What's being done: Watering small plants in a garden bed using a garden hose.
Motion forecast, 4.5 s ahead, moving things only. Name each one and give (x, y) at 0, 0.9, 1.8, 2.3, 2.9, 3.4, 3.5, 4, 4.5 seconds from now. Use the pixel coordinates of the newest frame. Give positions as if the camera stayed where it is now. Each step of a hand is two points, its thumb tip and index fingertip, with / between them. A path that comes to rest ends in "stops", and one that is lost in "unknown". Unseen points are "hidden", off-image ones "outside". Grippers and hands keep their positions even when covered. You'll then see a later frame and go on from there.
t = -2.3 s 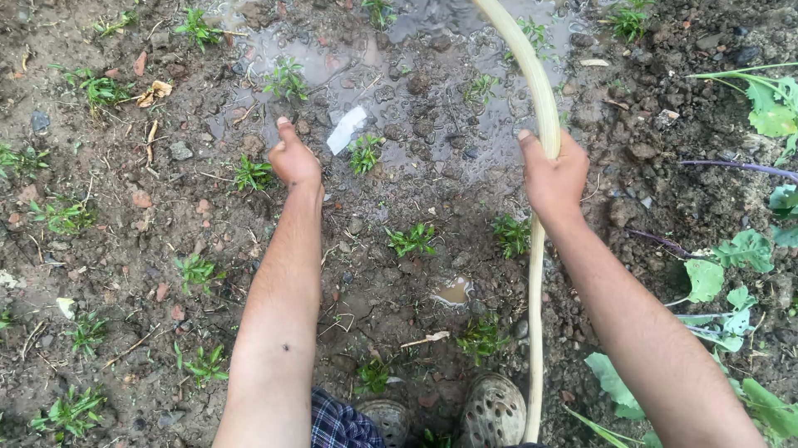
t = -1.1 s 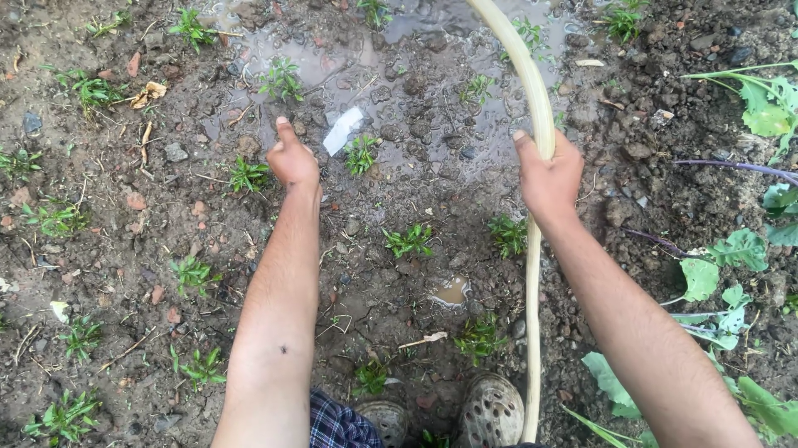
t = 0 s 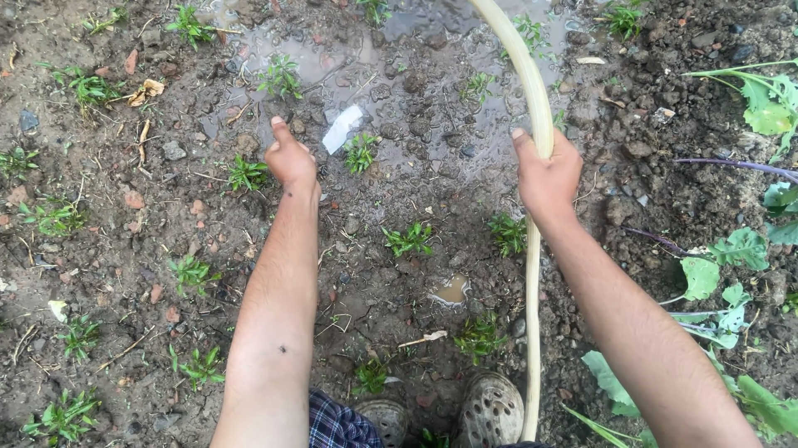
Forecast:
cream-colored garden hose: (542, 124) (547, 125) (546, 129) (545, 131) (543, 130) (541, 132) (541, 133) (531, 139) (421, 206)
left hand: (272, 118)/(296, 148) (269, 117)/(291, 147) (271, 119)/(293, 148) (270, 119)/(294, 149) (267, 122)/(292, 151) (265, 124)/(290, 155) (267, 125)/(291, 156) (277, 118)/(304, 147) (388, 0)/outside
right hand: (517, 135)/(522, 147) (522, 131)/(525, 141) (519, 132)/(522, 141) (519, 133)/(521, 138) (517, 132)/(518, 142) (515, 133)/(517, 139) (515, 133)/(516, 142) (504, 142)/(508, 146) (411, 233)/(420, 236)

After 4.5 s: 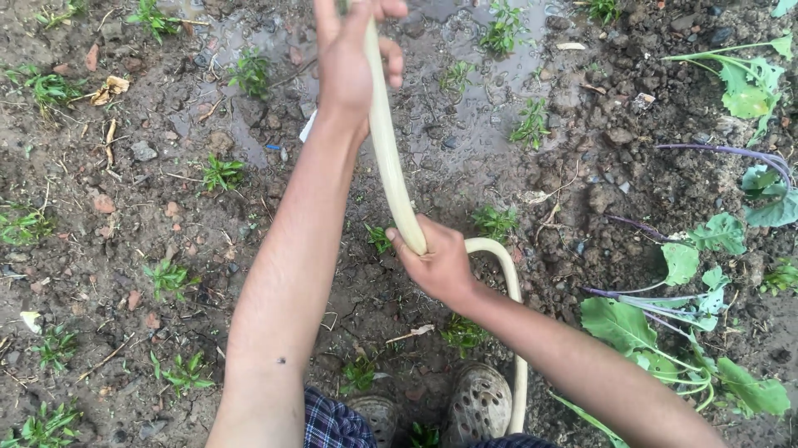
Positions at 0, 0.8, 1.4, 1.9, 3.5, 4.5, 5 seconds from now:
cream-colored garden hose: (400, 205) (368, 217) (368, 220) (367, 222) (504, 219) (532, 212) (542, 214)
left hand: outside (350, 6)/(344, 8) (361, 17)/(354, 3) (367, 18)/(361, 8) (508, 262)/(509, 257) (539, 263)/(530, 293) (549, 264)/(544, 291)
right hand: (392, 233)/(401, 235) (374, 271)/(378, 267) (370, 278)/(379, 271) (369, 278)/(379, 276) outside/(637, 36) outside/(623, 12) outside/(649, 20)

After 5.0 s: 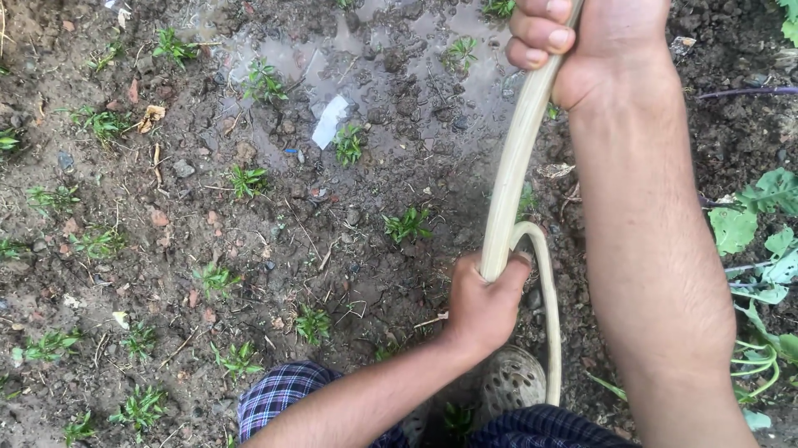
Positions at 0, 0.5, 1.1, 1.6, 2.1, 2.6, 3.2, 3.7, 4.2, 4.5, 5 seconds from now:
cream-colored garden hose: (503, 214) (505, 216) (507, 220) (509, 222) (511, 225) (510, 226) stops
left hand: (523, 260)/(519, 288) (528, 261)/(530, 283) (532, 269)/(536, 296) (535, 274)/(549, 284) (538, 278)/(544, 293) (538, 279)/(548, 291) (539, 280)/(546, 297) stops
right hand: outside outside outside/(559, 8) outside/(562, 14) outside/(562, 21) outside/(555, 28) outside/(554, 29) outside/(549, 29) outside/(541, 25) outside/(541, 25) outside/(521, 39)

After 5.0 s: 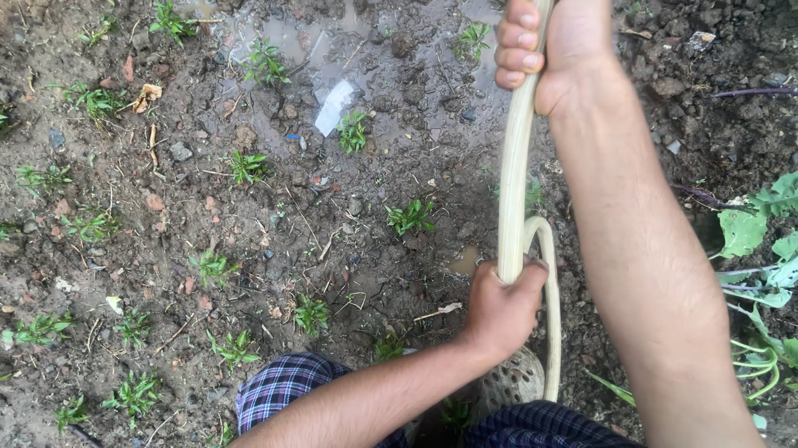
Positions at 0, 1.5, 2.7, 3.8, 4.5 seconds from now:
cream-colored garden hose: (511, 219) (520, 210) (498, 189) (514, 189) (515, 193)
left hand: (540, 272)/(545, 291) (545, 256)/(548, 264) (519, 243)/(515, 252) (529, 238)/(526, 241) (533, 242)/(532, 245)
right hand: outside/(538, 22) outside outside/(550, 6) outside outside

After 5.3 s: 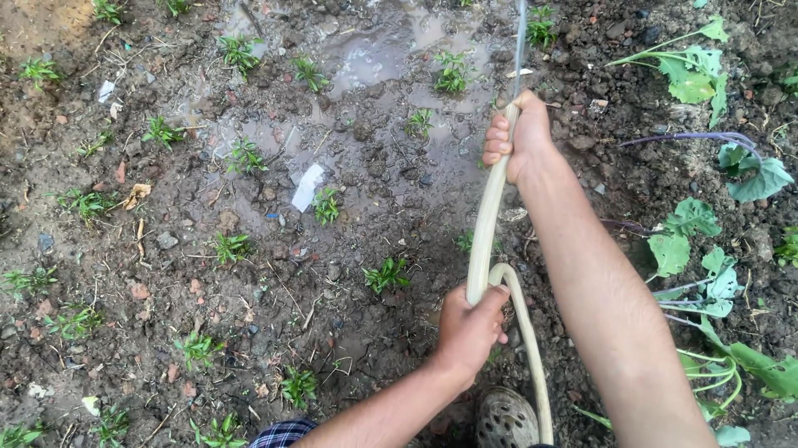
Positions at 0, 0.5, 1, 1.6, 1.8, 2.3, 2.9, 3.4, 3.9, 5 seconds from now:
cream-colored garden hose: (480, 255) (464, 265) (460, 265) (463, 264) (462, 260) (459, 259) (437, 250) stops
left hand: (504, 291)/(501, 300) (505, 311)/(501, 316) (500, 308)/(496, 316) (502, 305)/(503, 311) (502, 302)/(503, 308) (502, 299)/(503, 302) (470, 265)/(462, 264) (471, 265)/(467, 265) (474, 261)/(469, 263) (481, 271)/(474, 267)
right hand: (512, 96)/(510, 121) (437, 88)/(443, 122) (428, 84)/(434, 120) (429, 83)/(436, 121) (430, 79)/(436, 117) (421, 92)/(428, 122) (404, 94)/(411, 133) (405, 92)/(412, 130) (409, 87)/(415, 128) (392, 115)/(402, 145)

